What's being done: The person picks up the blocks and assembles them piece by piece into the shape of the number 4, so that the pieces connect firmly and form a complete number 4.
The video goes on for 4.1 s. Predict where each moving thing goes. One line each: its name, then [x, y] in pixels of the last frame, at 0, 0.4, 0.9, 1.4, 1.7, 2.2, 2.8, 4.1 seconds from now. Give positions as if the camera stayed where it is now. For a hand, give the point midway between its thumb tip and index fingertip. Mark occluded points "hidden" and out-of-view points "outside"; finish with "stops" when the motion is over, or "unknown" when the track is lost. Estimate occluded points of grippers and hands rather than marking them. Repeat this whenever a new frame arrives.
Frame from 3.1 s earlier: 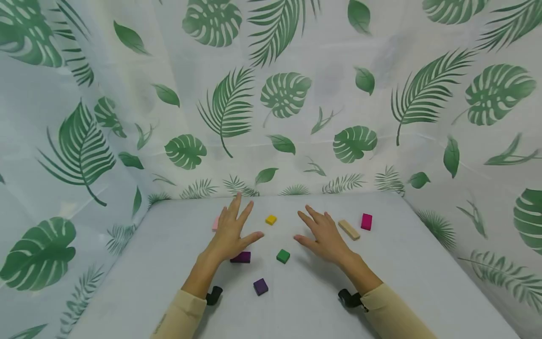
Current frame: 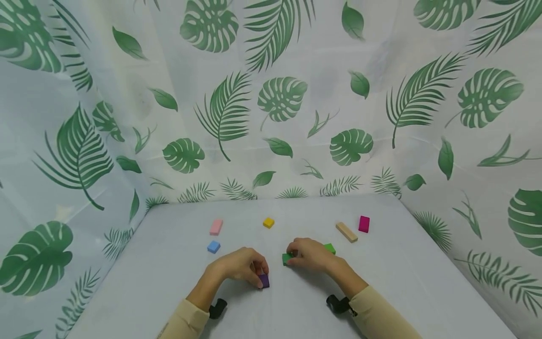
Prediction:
small dark purple square block: [263, 282] [266, 277] [271, 274] [274, 275] [279, 275] [283, 276] [284, 274] [287, 274]
left hand: [274, 280] [276, 276] [280, 273] [284, 272] [288, 274] [292, 274] stops

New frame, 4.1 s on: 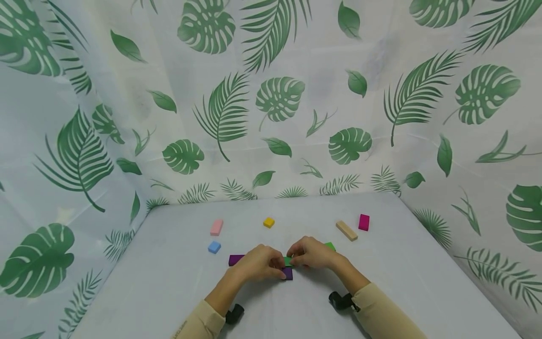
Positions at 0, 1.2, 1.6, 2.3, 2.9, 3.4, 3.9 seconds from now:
right hand: [298, 260] [297, 262] [297, 261] [303, 244] [313, 236] [319, 237] [326, 240]

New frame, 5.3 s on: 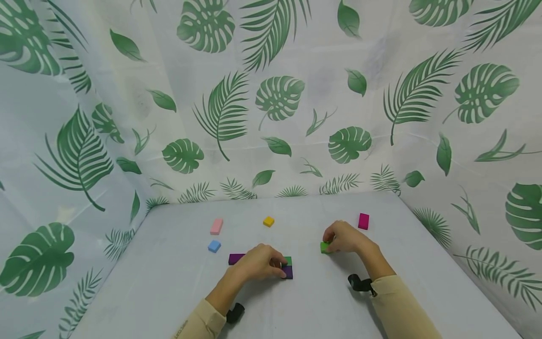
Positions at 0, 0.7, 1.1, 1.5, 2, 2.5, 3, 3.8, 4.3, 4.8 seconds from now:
light green square block: [325, 248] [316, 248] [310, 248] [307, 248] [304, 249] [299, 251] [297, 251] [294, 251] stops
right hand: [333, 247] [325, 248] [320, 247] [317, 247] [314, 247] [310, 249] [307, 250] [304, 250] stops

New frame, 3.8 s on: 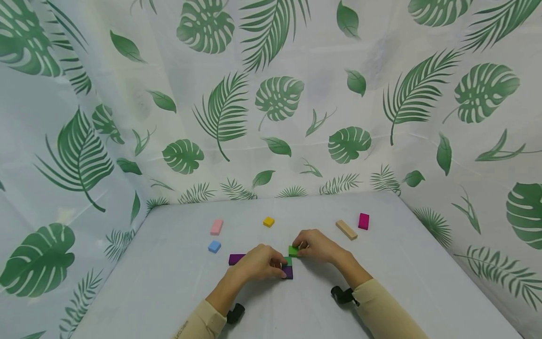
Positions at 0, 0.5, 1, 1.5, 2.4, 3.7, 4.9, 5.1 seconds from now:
right hand: [304, 250] [303, 252] [302, 252] [301, 253] [300, 253] [299, 250] [304, 238] [311, 231]

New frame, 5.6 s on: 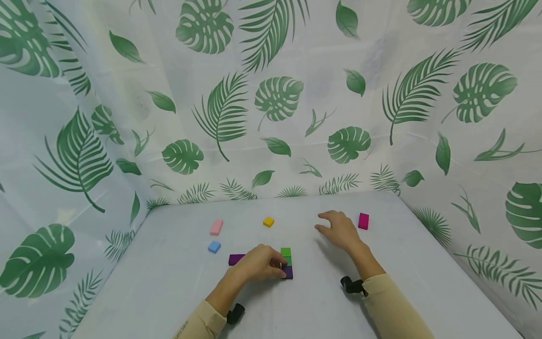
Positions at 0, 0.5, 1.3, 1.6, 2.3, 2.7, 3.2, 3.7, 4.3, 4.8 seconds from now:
long natural wood block: hidden hidden hidden hidden [344, 231] [338, 233] [333, 234] [327, 234] [322, 236] [321, 237]
right hand: [326, 220] [338, 222] [340, 227] [344, 227] [347, 229] [342, 231] [338, 232] [331, 233] [327, 235] [327, 236]

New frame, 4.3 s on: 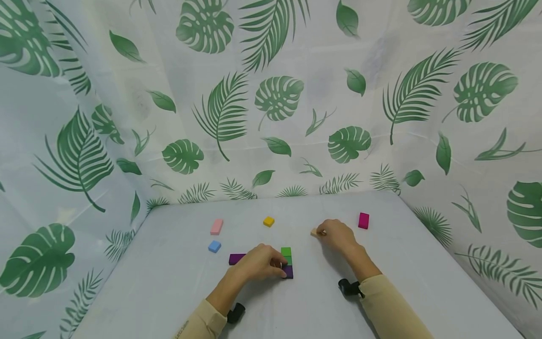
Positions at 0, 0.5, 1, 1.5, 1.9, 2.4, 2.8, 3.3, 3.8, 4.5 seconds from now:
long natural wood block: [323, 235] [322, 236] [317, 238] [312, 238] [310, 239] [305, 238] [298, 237] [298, 238] [298, 239] [295, 241]
right hand: [327, 235] [327, 235] [324, 237] [320, 237] [317, 238] [313, 237] [307, 236] [307, 237] [306, 238] [303, 240]

